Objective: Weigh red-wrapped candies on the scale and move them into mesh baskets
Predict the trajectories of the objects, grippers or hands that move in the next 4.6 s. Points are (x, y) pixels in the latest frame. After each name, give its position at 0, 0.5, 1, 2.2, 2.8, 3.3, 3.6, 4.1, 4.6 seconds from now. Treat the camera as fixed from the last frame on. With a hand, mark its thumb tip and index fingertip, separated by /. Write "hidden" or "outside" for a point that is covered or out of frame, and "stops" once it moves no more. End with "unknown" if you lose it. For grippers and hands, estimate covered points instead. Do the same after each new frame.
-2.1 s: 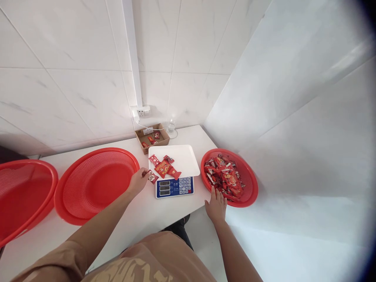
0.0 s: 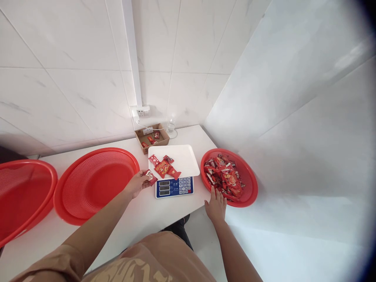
red candy packet with round white logo: (151, 177) (171, 200) hidden (224, 198) (224, 198) (223, 199) (223, 197) (192, 181) (167, 168)
red packet with white dots: (154, 160) (154, 160) (155, 159) (104, 178) stops
bunch of red candy packets: (166, 168) (166, 168) (166, 168) (170, 168) (170, 165) (142, 162) (117, 177) (92, 188) (92, 188)
left hand: (153, 176)/(150, 172) (175, 203)/(174, 189) (154, 168)/(161, 162) (174, 179)/(172, 163) (175, 169)/(171, 162) (148, 161)/(144, 157) (126, 173)/(119, 167) (149, 182)/(147, 174) (147, 189)/(145, 181)
right hand: (209, 200)/(213, 188) (173, 196)/(170, 193) unknown

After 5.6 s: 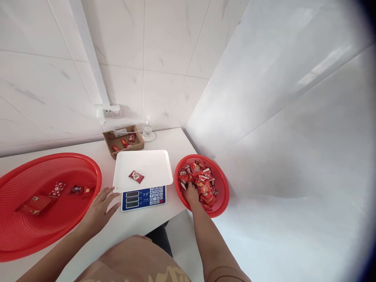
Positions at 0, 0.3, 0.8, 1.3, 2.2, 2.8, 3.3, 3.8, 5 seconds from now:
dark red packet with gold lettering: hidden (198, 187) (149, 199) (149, 191) (151, 175) (141, 173) (133, 172) stops
small dark red candy packet: hidden hidden (138, 196) (126, 186) (127, 163) stops
left hand: (118, 203)/(119, 196) (117, 206)/(118, 198) (134, 198)/(141, 191) (122, 190)/(123, 184) (114, 202)/(116, 197) (113, 205)/(115, 202) (102, 215)/(105, 214) (113, 216)/(115, 214) (122, 208)/(123, 208)
right hand: (184, 190)/(187, 184) (191, 185)/(193, 182) (143, 201)/(143, 192) (140, 191)/(144, 187) (145, 175)/(147, 171) (139, 174)/(143, 169) (184, 192)/(185, 187) (185, 198)/(185, 189) (184, 185)/(181, 179)

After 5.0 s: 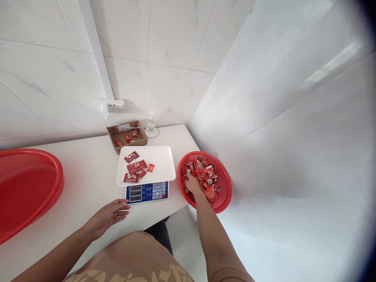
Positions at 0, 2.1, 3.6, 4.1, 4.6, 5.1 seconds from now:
dark red packet with gold lettering: (137, 167) (137, 167) (137, 167) (137, 167) (137, 167) (141, 159)
square red candy packet: hidden (199, 202) (149, 180) stops
left hand: (127, 201)/(128, 201) (124, 205)/(124, 205) (107, 218)/(110, 219) (112, 211)/(116, 210) (135, 170)/(136, 160) (140, 163)/(141, 153)
right hand: (187, 181)/(184, 175) (197, 193)/(195, 193) (197, 199)/(203, 192) (186, 201)/(189, 193) (185, 196)/(186, 189) (185, 195)/(186, 187)

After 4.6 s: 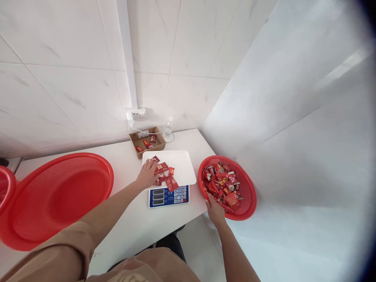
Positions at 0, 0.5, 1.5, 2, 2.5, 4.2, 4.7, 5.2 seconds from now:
dark red packet with gold lettering: (162, 168) (161, 163) (103, 187) stops
small red and white candy packet: (154, 182) (154, 182) (158, 179) (148, 168) hidden hidden hidden hidden
left hand: (159, 174)/(158, 164) (161, 167)/(161, 158) (151, 184)/(159, 174) (147, 171)/(151, 169) (134, 173)/(129, 163) unknown
right hand: (207, 200)/(208, 193) (208, 200)/(207, 192) (207, 200)/(208, 193) (207, 200)/(207, 192) (208, 200)/(208, 192) (218, 200)/(230, 190) (221, 198)/(222, 196) (246, 192)/(244, 193)

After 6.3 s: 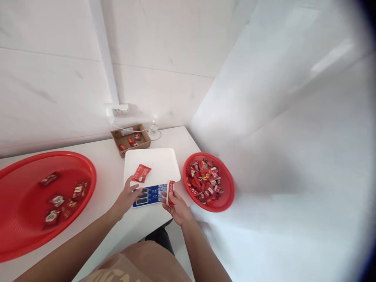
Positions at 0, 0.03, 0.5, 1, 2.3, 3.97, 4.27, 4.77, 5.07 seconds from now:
handful of small red candies: hidden hidden hidden hidden (167, 183) (153, 174) stops
red and white wrapped candies: hidden hidden hidden hidden hidden hidden (208, 185) (222, 187) (220, 191)
left hand: (142, 184)/(132, 176) (142, 187)/(133, 178) (144, 196)/(134, 185) (156, 195)/(142, 186) (157, 175)/(151, 173) (156, 202)/(153, 202) (161, 203)/(158, 203) (165, 204)/(161, 204) (165, 203)/(160, 203)
right hand: (169, 191)/(168, 191) (171, 191)/(170, 191) (208, 189)/(211, 184) unknown

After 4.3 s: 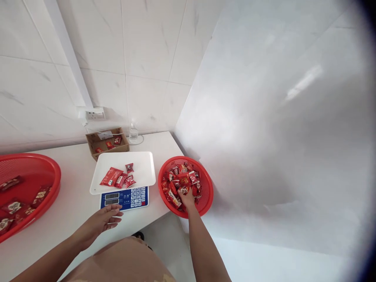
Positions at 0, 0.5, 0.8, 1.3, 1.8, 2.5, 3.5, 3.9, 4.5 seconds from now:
red and white wrapped candies: (184, 189) (197, 191) (195, 195) (168, 191) (133, 200) (112, 232) (127, 241) (124, 236) (107, 234)
left hand: (121, 206)/(122, 207) (125, 207)/(124, 208) (125, 206)/(124, 207) (123, 209)/(122, 210) (105, 215)/(105, 217) (113, 229)/(116, 224) (126, 183)/(135, 182) (120, 231)/(125, 223) (107, 241)/(115, 232)
right hand: (179, 190)/(187, 184) (193, 188)/(193, 188) (197, 188)/(195, 188) (167, 186)/(166, 184) (128, 187)/(130, 188) (100, 242)/(111, 215) (122, 233)/(127, 223) (117, 228)/(120, 227) (108, 232)/(111, 246)

